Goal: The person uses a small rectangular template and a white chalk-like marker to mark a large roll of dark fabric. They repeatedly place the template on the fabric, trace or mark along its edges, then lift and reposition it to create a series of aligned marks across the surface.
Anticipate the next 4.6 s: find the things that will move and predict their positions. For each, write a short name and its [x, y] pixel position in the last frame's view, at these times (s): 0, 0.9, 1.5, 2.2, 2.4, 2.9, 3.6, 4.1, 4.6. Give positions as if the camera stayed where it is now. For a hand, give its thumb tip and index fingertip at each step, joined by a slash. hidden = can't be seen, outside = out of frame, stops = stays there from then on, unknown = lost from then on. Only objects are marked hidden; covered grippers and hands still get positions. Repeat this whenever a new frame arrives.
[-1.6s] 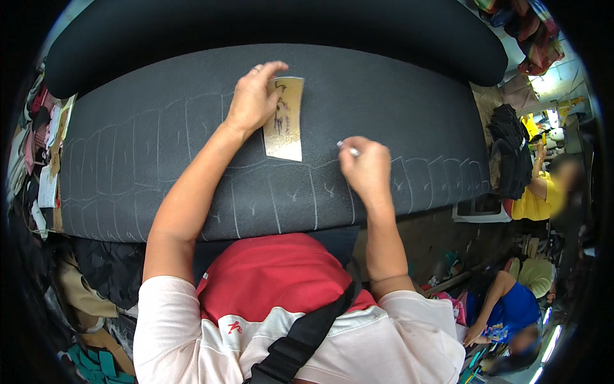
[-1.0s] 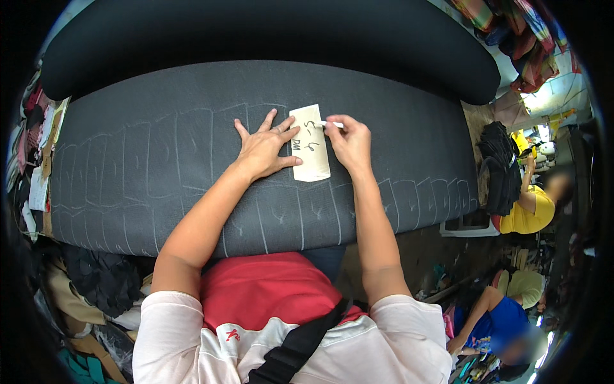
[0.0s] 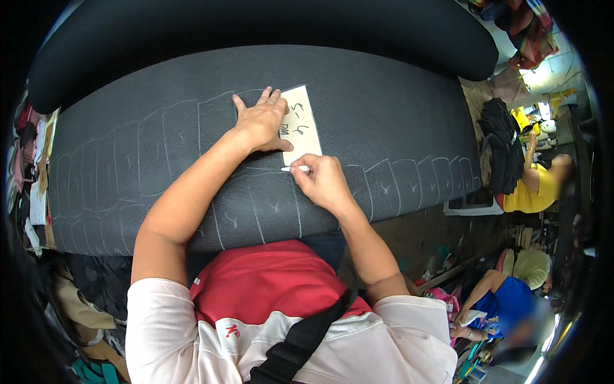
rectangular cardboard template: [300, 125] [338, 121] [335, 123] [335, 122] [344, 123] [369, 120] [366, 133] [365, 123] [370, 122]
white chalk marker: [296, 169] [374, 126] [336, 83] [351, 162] [400, 150] [380, 126] [346, 97] [376, 118] [356, 163]
left hand: [286, 149]/[284, 109] [330, 141]/[326, 109] [331, 146]/[320, 113] [324, 147]/[315, 108] [328, 117]/[327, 89] [357, 144]/[353, 113] [357, 145]/[353, 112] [356, 145]/[352, 114] [349, 135]/[342, 95]
right hand: [299, 170]/[300, 168] [372, 126]/[370, 121] [332, 82]/[334, 81] [349, 161]/[351, 159] [399, 147]/[398, 144] [368, 144]/[378, 129] [348, 95]/[347, 92] [375, 117]/[374, 119] [357, 163]/[357, 158]

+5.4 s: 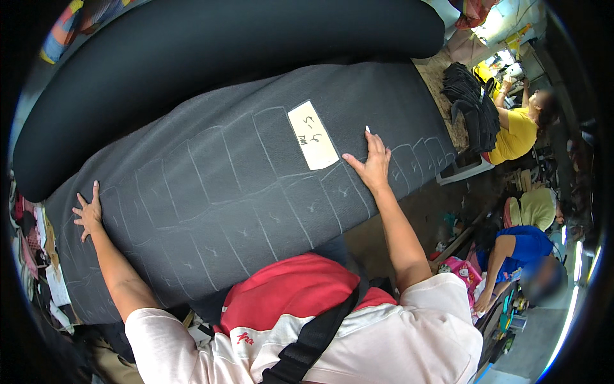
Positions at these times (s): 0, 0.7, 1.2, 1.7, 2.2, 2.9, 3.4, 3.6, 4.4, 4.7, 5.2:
rectangular cardboard template: [313, 135] [313, 135] [313, 135] [293, 140] [308, 85] [322, 125] [323, 130] [322, 124] [322, 125] [323, 133] [325, 123]
white chalk marker: [368, 132] [383, 92] [315, 55] [272, 101] [333, 80] [340, 130] [301, 101] [324, 95] [307, 100] [300, 103] [357, 99]
right hand: [344, 156]/[371, 132] [360, 86]/[381, 88] [316, 29]/[318, 50] [286, 149]/[274, 104] [328, 97]/[324, 89] [334, 146]/[339, 128] [303, 99]/[303, 98] [320, 94]/[322, 93] [362, 141]/[362, 141] [300, 103]/[299, 99] [356, 95]/[353, 95]

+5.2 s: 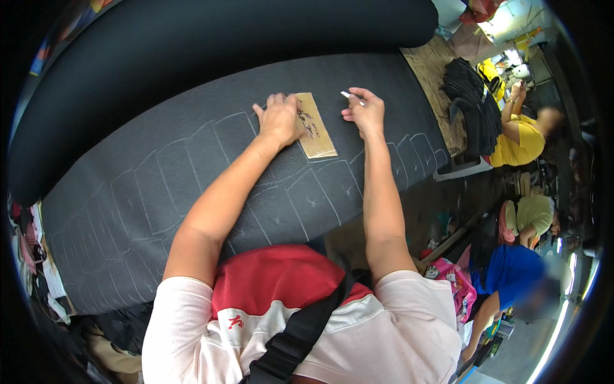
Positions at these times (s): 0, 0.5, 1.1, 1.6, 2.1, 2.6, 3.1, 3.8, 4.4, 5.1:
rectangular cardboard template: [313, 126] [347, 122] [336, 121] [335, 122] [336, 130] [335, 121] [336, 117] [363, 113] [355, 116] [356, 114]
white chalk marker: [352, 98] [369, 124] [345, 100] [340, 85] [323, 95] [341, 98] [336, 155] [387, 119] [357, 91] [382, 128]
left hand: [302, 126]/[293, 103] [339, 143]/[340, 130] [340, 145]/[327, 114] [338, 146]/[325, 118] [337, 146]/[330, 118] [337, 146]/[330, 120] [330, 139]/[324, 110] [363, 130]/[365, 107] [363, 135]/[354, 107] [362, 135]/[353, 109]
right hand: [350, 94]/[348, 92] [357, 133]/[361, 116] [341, 99]/[340, 95] [335, 85]/[335, 84] [324, 95]/[324, 93] [343, 99]/[343, 99] [336, 152]/[333, 152] [381, 130]/[382, 114] [356, 91]/[355, 89] [379, 123]/[380, 125]

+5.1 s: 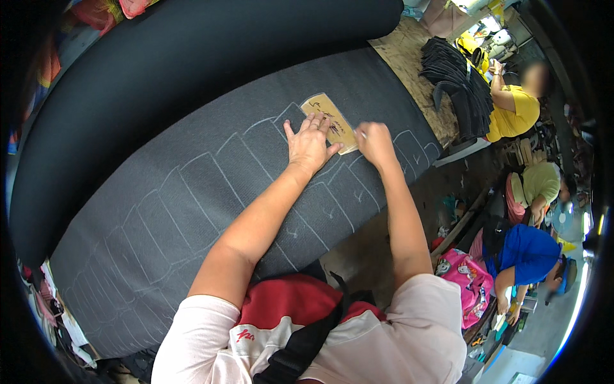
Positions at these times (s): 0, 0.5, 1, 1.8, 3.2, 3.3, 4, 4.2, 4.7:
rectangular cardboard template: [332, 123] [331, 120] [378, 108] [357, 115] [357, 111] [357, 111] [374, 102] [374, 104] [366, 98]
white chalk marker: [362, 134] [347, 143] [356, 125] [369, 101] [364, 143] [364, 143] [406, 137] [406, 135] [369, 90]
left hand: [340, 146]/[326, 120] [332, 138]/[320, 117] [372, 139]/[378, 134] [364, 137]/[357, 112] [361, 138]/[354, 112] [360, 137]/[353, 111] [383, 132]/[388, 124] [376, 126]/[376, 107] [380, 127]/[376, 111]
right hand: [357, 130]/[359, 131] [346, 146]/[342, 145] [387, 118]/[385, 104] [365, 101]/[365, 98] [365, 139]/[364, 142] [360, 140]/[359, 143] [395, 128]/[408, 127] [401, 129]/[407, 127] [368, 89]/[367, 87]

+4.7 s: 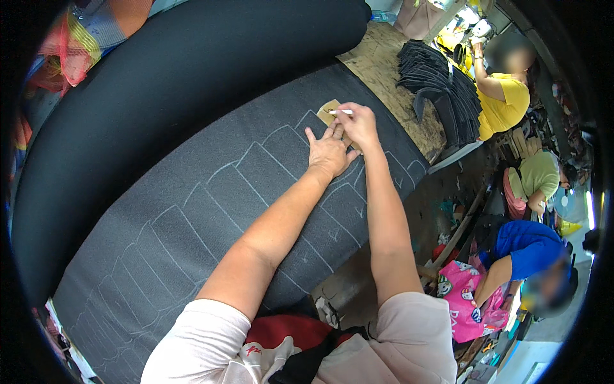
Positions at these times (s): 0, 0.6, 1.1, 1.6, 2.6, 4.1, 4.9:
rectangular cardboard template: [338, 122] [341, 124] [346, 126] [279, 151] [103, 340] stops
white chalk marker: [341, 112] hidden hidden [376, 155] [171, 246] [153, 286] [154, 284]
left hand: [356, 152]/[351, 134] [356, 151]/[351, 133] [355, 152]/[351, 132] [296, 184]/[285, 154] [110, 333]/[102, 342] stops
right hand: [339, 112]/[338, 109] [342, 98]/[343, 98] [371, 146]/[373, 146] [372, 152]/[373, 149] [171, 251]/[169, 245] [167, 299]/[155, 294] [167, 298]/[155, 291]

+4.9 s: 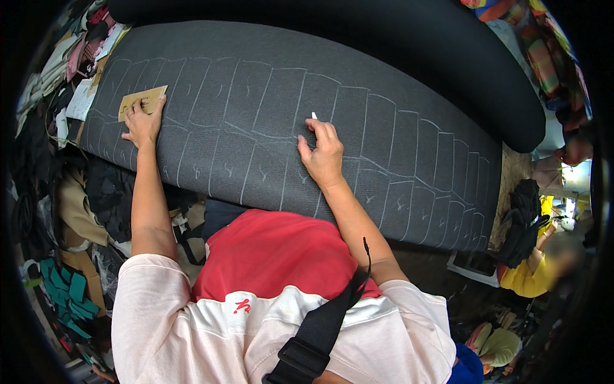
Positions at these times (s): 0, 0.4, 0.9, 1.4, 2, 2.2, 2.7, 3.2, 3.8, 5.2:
white chalk marker: [315, 117] [317, 116] [318, 116] [317, 116] [333, 111] [312, 119] [327, 119] [382, 135] [380, 138] [459, 184]
right hand: [304, 137]/[309, 121] [304, 137]/[311, 120] [306, 137]/[313, 121] [305, 138]/[312, 121] [311, 132]/[322, 118] [305, 137]/[308, 122] [321, 137]/[326, 122] [377, 141]/[379, 134] [377, 142]/[379, 133] [459, 182]/[463, 178]

